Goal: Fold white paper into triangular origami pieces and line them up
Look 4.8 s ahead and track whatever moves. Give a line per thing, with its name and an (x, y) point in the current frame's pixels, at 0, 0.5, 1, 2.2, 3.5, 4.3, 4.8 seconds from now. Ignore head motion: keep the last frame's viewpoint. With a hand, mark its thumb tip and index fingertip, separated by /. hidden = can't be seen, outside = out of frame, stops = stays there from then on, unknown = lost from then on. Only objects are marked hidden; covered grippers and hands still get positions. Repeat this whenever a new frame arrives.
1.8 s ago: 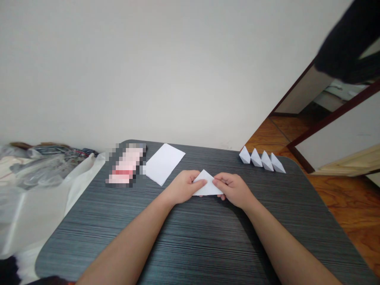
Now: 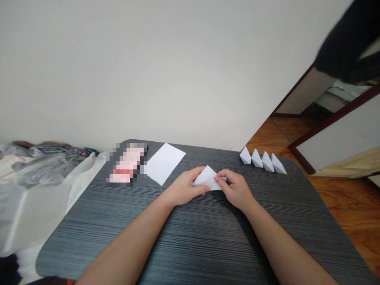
white folded paper triangle: (208, 180) (209, 181) (209, 181) (208, 182) (209, 178) (208, 174) (208, 172)
left hand: (210, 189)/(213, 176) (208, 182)/(210, 183) (208, 185)/(210, 182) (206, 184)/(206, 188) (205, 176)/(207, 181) (198, 169)/(201, 170) (196, 167)/(198, 164)
right hand: (217, 178)/(217, 181) (217, 180)/(217, 181) (216, 180)/(215, 176) (211, 186)/(209, 188) (216, 179)/(215, 188) (219, 175)/(215, 184) (221, 173)/(217, 184)

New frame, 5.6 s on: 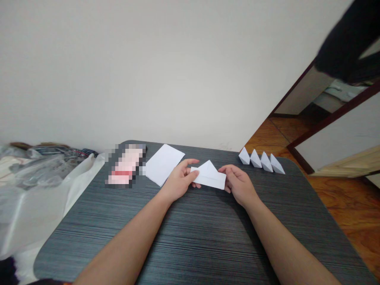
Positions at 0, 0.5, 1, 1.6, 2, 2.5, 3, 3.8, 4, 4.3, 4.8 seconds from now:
white folded paper triangle: (209, 176) (214, 185) (211, 186) (208, 179) (208, 179) (207, 183) (206, 182) stops
left hand: (199, 171)/(200, 163) (204, 178)/(205, 165) (197, 168)/(206, 180) (201, 173)/(202, 176) (203, 176)/(205, 179) (205, 179)/(205, 182) (204, 179)/(206, 178) (203, 176)/(202, 178) stops
right hand: (226, 170)/(219, 173) (220, 178)/(215, 176) (217, 179)/(211, 171) (217, 177)/(214, 172) (217, 177)/(214, 173) (214, 180)/(210, 176) (216, 180)/(211, 172) (218, 185)/(208, 181) (215, 188)/(206, 181) (214, 187)/(206, 183) (214, 191)/(207, 188)

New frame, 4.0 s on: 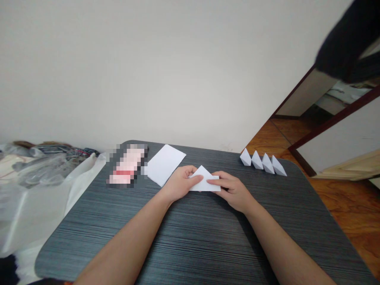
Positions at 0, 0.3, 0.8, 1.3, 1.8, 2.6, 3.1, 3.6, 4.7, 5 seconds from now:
white folded paper triangle: (204, 180) (204, 181) (204, 181) (204, 179) (208, 170) (208, 170) (208, 171) (207, 174) (203, 176) (203, 176)
left hand: (203, 176)/(202, 179) (203, 178)/(201, 181) (203, 178)/(201, 181) (204, 182)/(205, 183) (205, 183)/(205, 177) (200, 173)/(201, 175) (201, 172)/(199, 165) (203, 178)/(203, 175) (203, 179)/(203, 180) (202, 179)/(203, 181)
right hand: (215, 190)/(206, 182) (214, 188)/(206, 184) (214, 192)/(207, 190) (216, 183)/(212, 187) (220, 177)/(218, 183) (219, 177)/(217, 175) (219, 176)/(220, 170) (218, 179)/(217, 171) (216, 179)/(213, 187) (215, 180)/(213, 187)

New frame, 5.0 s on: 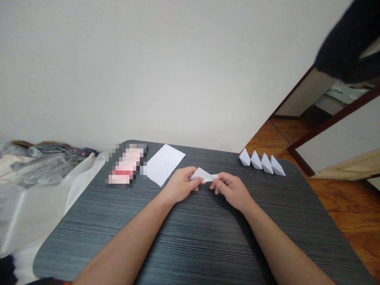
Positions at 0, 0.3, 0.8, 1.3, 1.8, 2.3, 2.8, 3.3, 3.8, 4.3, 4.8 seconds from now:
white folded paper triangle: (202, 176) (203, 176) (204, 177) (205, 179) (204, 179) (205, 177) (208, 174) (209, 172) (211, 170) (205, 173) (205, 174)
left hand: (202, 179)/(203, 181) (202, 179)/(203, 181) (204, 181)/(205, 184) (207, 184)/(206, 186) (207, 186)/(208, 184) (205, 184)/(207, 181) (203, 179)/(204, 173) (200, 175)/(202, 168) (199, 173)/(200, 167) (201, 175)/(202, 174) (201, 174)/(203, 176)
right hand: (215, 180)/(213, 187) (214, 181)/(212, 188) (213, 183)/(211, 188) (212, 185)/(212, 191) (211, 186)/(211, 192) (213, 184)/(213, 190) (216, 180)/(216, 187) (217, 178)/(216, 186) (218, 177)/(217, 185) (218, 177)/(218, 174) (218, 177)/(216, 177)

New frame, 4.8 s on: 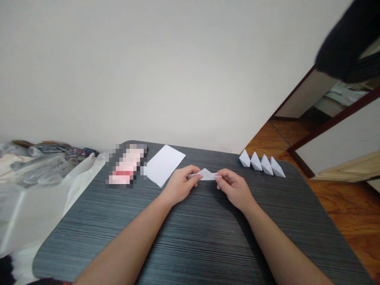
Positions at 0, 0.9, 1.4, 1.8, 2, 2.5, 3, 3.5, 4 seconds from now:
left hand: (201, 175)/(203, 177) (205, 182)/(205, 188) (206, 179)/(204, 189) (205, 179)/(206, 189) (205, 180)/(207, 189) (206, 181)/(206, 190) (206, 181)/(208, 186) (207, 183)/(207, 186) (205, 182)/(207, 182)
right hand: (218, 178)/(216, 178) (216, 181)/(218, 179) (216, 182)/(210, 177) (216, 182)/(211, 180) (215, 182)/(211, 181) (216, 180)/(213, 186) stops

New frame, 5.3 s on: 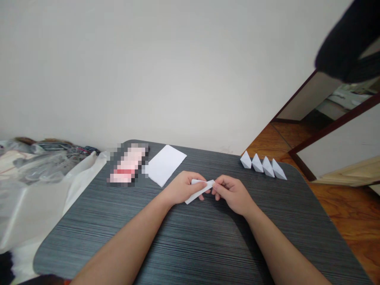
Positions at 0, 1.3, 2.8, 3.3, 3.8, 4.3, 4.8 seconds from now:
right hand: (214, 185)/(215, 191) (213, 186)/(211, 184) (216, 183)/(210, 186) (214, 187)/(214, 196) (212, 189)/(212, 197) (213, 186)/(213, 195) (213, 186)/(214, 194)

